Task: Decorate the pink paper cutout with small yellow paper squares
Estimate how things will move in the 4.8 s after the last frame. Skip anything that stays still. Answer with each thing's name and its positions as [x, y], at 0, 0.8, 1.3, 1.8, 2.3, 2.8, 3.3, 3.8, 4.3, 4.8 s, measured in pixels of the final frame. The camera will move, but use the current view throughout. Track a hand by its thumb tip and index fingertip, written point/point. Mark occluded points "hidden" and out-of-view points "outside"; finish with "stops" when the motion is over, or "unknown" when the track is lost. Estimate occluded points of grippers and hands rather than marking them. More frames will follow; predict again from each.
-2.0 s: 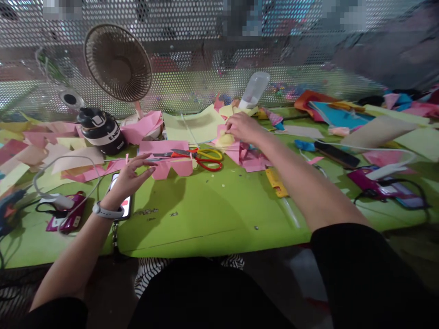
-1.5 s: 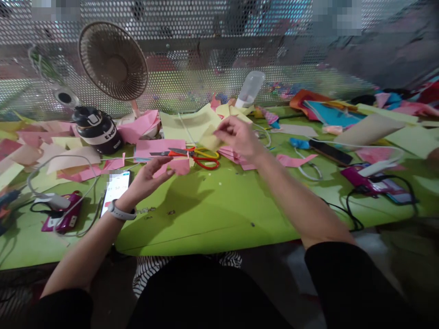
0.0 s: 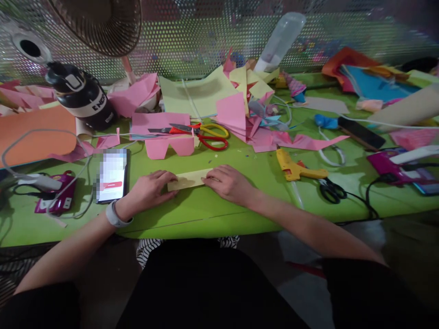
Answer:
wide yellow paper strip: [189, 179] [193, 177] [192, 178] [191, 178] [193, 178] [190, 177] [195, 175] stops
left hand: [177, 191]/[177, 181] [176, 185]/[174, 189] [174, 185]/[171, 189] [173, 186]/[170, 190] [181, 193]/[197, 182] [211, 210]/[202, 178] [210, 210]/[204, 176] [210, 209]/[206, 174] stops
right hand: [208, 181]/[201, 184] [204, 180]/[210, 181] [206, 181]/[213, 182] [206, 181]/[213, 182] [207, 181]/[213, 182] [208, 180]/[213, 182] [213, 179]/[217, 181] [207, 180]/[213, 181] [212, 180]/[218, 182] [215, 180]/[220, 181]

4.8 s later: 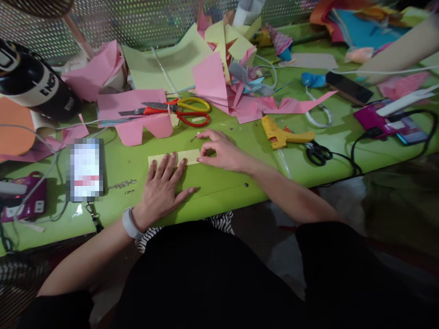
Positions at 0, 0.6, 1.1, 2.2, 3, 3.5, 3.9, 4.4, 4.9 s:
left hand: [193, 191]/[188, 159] [195, 195]/[186, 162] [184, 200]/[173, 161] [173, 202]/[158, 163] [183, 168]/[172, 178] [180, 168]/[173, 179] [161, 173]/[148, 185] [181, 194]/[177, 161] [184, 201]/[184, 163]
right hand: [198, 161]/[203, 162] [180, 204]/[176, 166] [186, 200]/[183, 164] [202, 167]/[218, 167] [187, 171]/[203, 170] [186, 171]/[203, 170] [186, 170]/[203, 170] [187, 169]/[201, 169] [196, 168]/[214, 167]

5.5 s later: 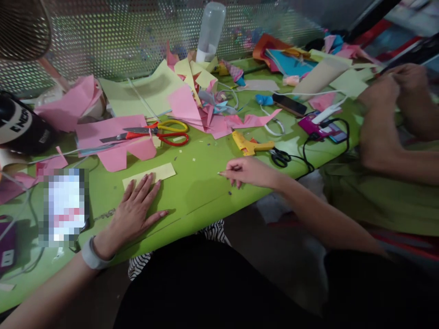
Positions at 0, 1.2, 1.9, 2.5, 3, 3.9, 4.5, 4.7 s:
red utility knife: [128, 136] [128, 136] [127, 138] [128, 123] [137, 114] [135, 116] [167, 109] [177, 155]
right hand: [216, 176]/[230, 180] [159, 126]/[151, 128] [159, 125]/[153, 128] [154, 107]/[154, 115] [161, 123]/[153, 118] [143, 129]/[136, 113] [168, 119]/[167, 113] [180, 165]/[178, 153]

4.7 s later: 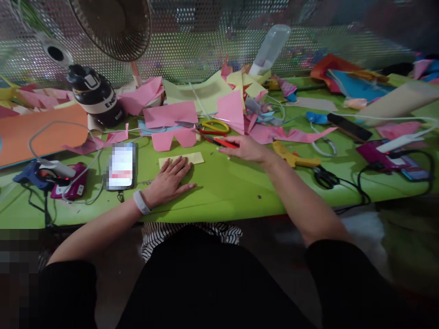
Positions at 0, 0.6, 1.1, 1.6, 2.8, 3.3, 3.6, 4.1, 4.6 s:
red utility knife: [219, 141] [221, 155] [217, 154] [220, 154] [214, 157] stops
right hand: [218, 152]/[216, 144] [223, 162]/[223, 156] [227, 158]/[221, 149] [229, 159]/[223, 149] [224, 161]/[216, 151] [222, 162]/[217, 153] stops

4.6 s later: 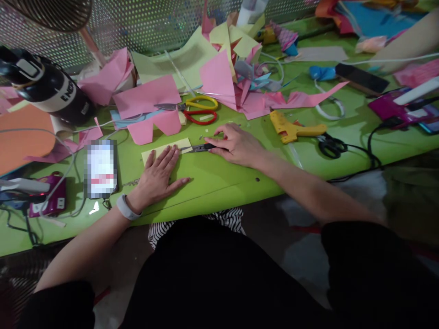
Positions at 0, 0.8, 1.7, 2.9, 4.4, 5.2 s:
red utility knife: [202, 147] [202, 147] [195, 149] [193, 153] [186, 157] [182, 158]
left hand: [187, 182]/[182, 149] [187, 183]/[182, 150] [183, 185]/[174, 152] [179, 188]/[165, 153] [174, 189]/[161, 153] [173, 192]/[159, 156]
right hand: [211, 150]/[205, 141] [210, 152]/[205, 141] [202, 154]/[197, 144] [200, 157]/[196, 148] [193, 161]/[189, 151] [187, 163]/[184, 153]

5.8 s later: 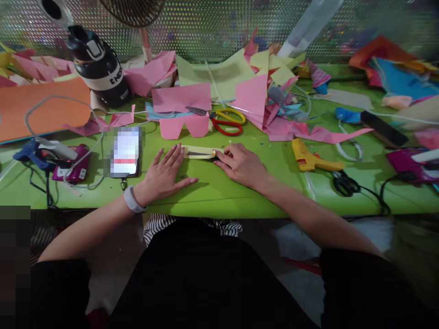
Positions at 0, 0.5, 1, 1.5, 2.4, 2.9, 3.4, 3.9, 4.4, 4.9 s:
wide yellow paper strip: [200, 151] [201, 152] [201, 150] [201, 150] [201, 151] [200, 151] [202, 151] [204, 154] [215, 153] [205, 165]
red utility knife: [214, 158] [208, 162] [208, 159] [206, 160] [203, 162] [200, 164] [230, 135] [247, 142] stops
thin yellow paper strip: hidden hidden hidden hidden hidden hidden hidden [202, 157] [215, 145] [208, 135]
left hand: [197, 183]/[191, 149] [196, 187]/[188, 151] [203, 183]/[188, 152] [189, 183]/[182, 152] [190, 186]/[184, 154] [189, 184]/[184, 153] [186, 168]/[182, 146] [187, 155]/[186, 156] [214, 146]/[211, 151] [208, 138]/[204, 143]
right hand: [217, 163]/[214, 153] [215, 167]/[212, 156] [216, 165]/[214, 154] [214, 166]/[212, 157] [211, 167]/[208, 158] [208, 167]/[205, 159] [237, 144]/[236, 135] [217, 158]/[219, 156] [220, 137]/[219, 137] [228, 125]/[225, 111]

